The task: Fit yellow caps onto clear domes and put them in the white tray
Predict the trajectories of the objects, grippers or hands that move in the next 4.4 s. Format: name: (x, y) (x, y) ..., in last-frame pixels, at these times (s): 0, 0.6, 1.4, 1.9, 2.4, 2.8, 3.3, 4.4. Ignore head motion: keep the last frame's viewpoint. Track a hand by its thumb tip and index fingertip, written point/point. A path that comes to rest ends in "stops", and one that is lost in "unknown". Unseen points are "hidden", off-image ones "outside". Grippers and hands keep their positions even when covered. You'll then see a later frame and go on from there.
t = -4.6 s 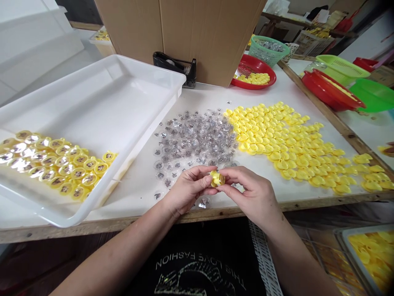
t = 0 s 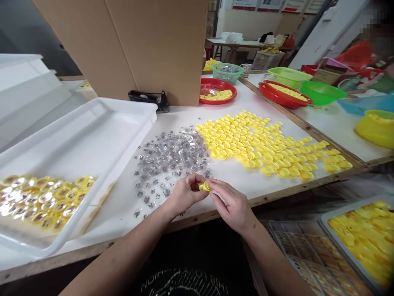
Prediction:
yellow cap: (205, 187) (197, 187) (196, 187) (196, 188) (65, 154) hidden hidden hidden
clear printed dome: (208, 185) (199, 188) (196, 190) (196, 189) (65, 154) hidden hidden hidden
clear printed dome: hidden hidden hidden hidden hidden hidden (207, 174) (214, 187)
left hand: (211, 193)/(207, 185) (201, 193)/(202, 183) (203, 192)/(200, 184) (203, 196)/(202, 190) (90, 159)/(90, 153) (72, 179)/(81, 176) (134, 151)/(138, 147) (210, 189)/(205, 174)
right hand: (216, 193)/(206, 184) (204, 192)/(198, 185) (202, 193)/(199, 183) (201, 194)/(201, 190) (220, 180)/(222, 174) (219, 179)/(221, 175) (207, 178)/(204, 173) (217, 180)/(216, 179)

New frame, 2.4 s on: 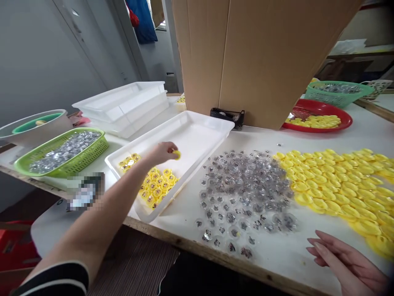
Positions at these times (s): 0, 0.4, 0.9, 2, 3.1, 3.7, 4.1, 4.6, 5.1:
yellow cap: (176, 154) hidden hidden hidden (173, 173) (173, 173) (173, 173) hidden hidden
yellow cap: hidden hidden hidden (285, 232) (269, 230) (262, 227) (271, 232) (237, 200) hidden
clear printed dome: (176, 154) hidden hidden hidden (173, 173) (173, 173) (173, 173) hidden hidden
clear printed dome: hidden hidden (289, 221) (316, 253) (274, 233) (265, 229) (271, 235) (237, 202) hidden
left hand: (180, 159)/(179, 154) (163, 169)/(166, 168) (217, 165)/(217, 161) (305, 251)/(293, 223) (274, 231)/(271, 223) (276, 238)/(268, 227) (277, 242)/(273, 229) (235, 202)/(234, 187) (160, 165)/(162, 163)
right hand: (314, 243)/(316, 233) (315, 242)/(314, 234) (288, 226)/(283, 217) (325, 247)/(319, 243) (277, 240)/(272, 228) (272, 238)/(263, 226) (272, 240)/(273, 235) unknown

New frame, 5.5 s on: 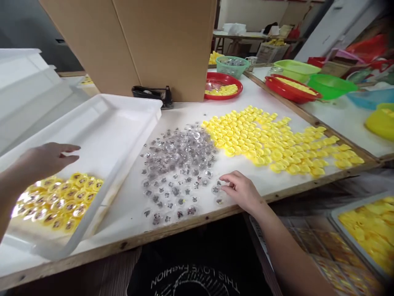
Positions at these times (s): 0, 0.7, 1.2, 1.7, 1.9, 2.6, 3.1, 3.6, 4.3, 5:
yellow cap: hidden hidden hidden (264, 161) (264, 161) (203, 180) (200, 183) stops
clear printed dome: hidden hidden hidden hidden hidden (228, 189) (225, 184) (199, 183) (204, 187) (203, 187)
left hand: (83, 152)/(80, 152) (200, 191)/(202, 194) (208, 189)/(211, 190) (212, 191)/(215, 188) (210, 190)/(213, 188) (206, 176)/(204, 174) (199, 178)/(198, 176) (199, 178)/(203, 177) (202, 185)/(205, 178) (201, 187)/(205, 179)
right hand: (222, 185)/(219, 181) (232, 181)/(229, 181) (217, 194)/(218, 196) (268, 159)/(265, 160) (260, 163)/(261, 162) (228, 181)/(225, 178) (225, 188)/(221, 183) (205, 181)/(196, 177) (204, 189)/(199, 183) (207, 190)/(201, 184)

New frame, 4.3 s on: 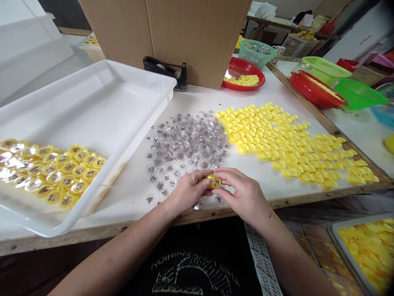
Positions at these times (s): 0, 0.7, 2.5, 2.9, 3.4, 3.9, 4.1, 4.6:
yellow cap: hidden hidden hidden hidden hidden (245, 157) (243, 161) (247, 177)
clear printed dome: hidden hidden hidden (223, 188) (232, 184) (250, 182) (265, 180) (259, 175)
left hand: (214, 180)/(217, 173) (212, 183)/(216, 174) (67, 144)/(71, 142) (71, 116)/(67, 111) (240, 152)/(241, 144) (243, 159)/(243, 157) (240, 163)/(246, 156) (248, 183)/(245, 178)
right hand: (217, 185)/(212, 178) (220, 187)/(215, 180) (244, 180)/(244, 173) (225, 189)/(224, 185) (235, 184)/(235, 188) (255, 177)/(247, 177) (275, 177)/(266, 179) (263, 177)/(257, 171)

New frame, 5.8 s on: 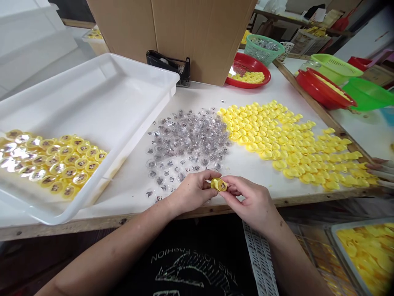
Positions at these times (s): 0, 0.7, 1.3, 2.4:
left hand: (223, 193)/(225, 181) (217, 183)/(220, 175) (213, 184)/(221, 179) (218, 187)/(217, 181)

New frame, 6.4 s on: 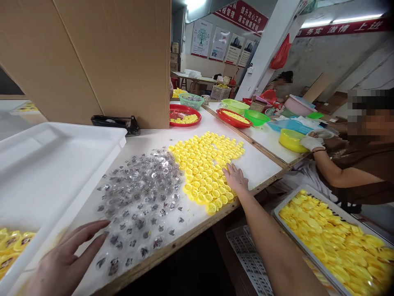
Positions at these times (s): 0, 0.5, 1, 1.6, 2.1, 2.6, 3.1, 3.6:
yellow cap: hidden hidden (183, 201) (178, 205) (178, 207) (137, 210) (145, 215) (140, 217)
clear printed dome: hidden hidden hidden hidden hidden hidden (166, 214) (142, 213)
left hand: (104, 231)/(111, 224) (157, 220)/(160, 213) (181, 206)/(183, 197) (176, 208)/(178, 202) (177, 212)/(179, 204) (143, 215)/(142, 205) (145, 215)/(149, 205) (142, 212)/(149, 205)
right hand: (224, 167)/(228, 163) (218, 170)/(222, 164) (210, 189)/(208, 188) (192, 213)/(194, 219) (206, 185)/(204, 187) (186, 211)/(184, 217) (169, 226)/(168, 228) (148, 217)/(140, 212)

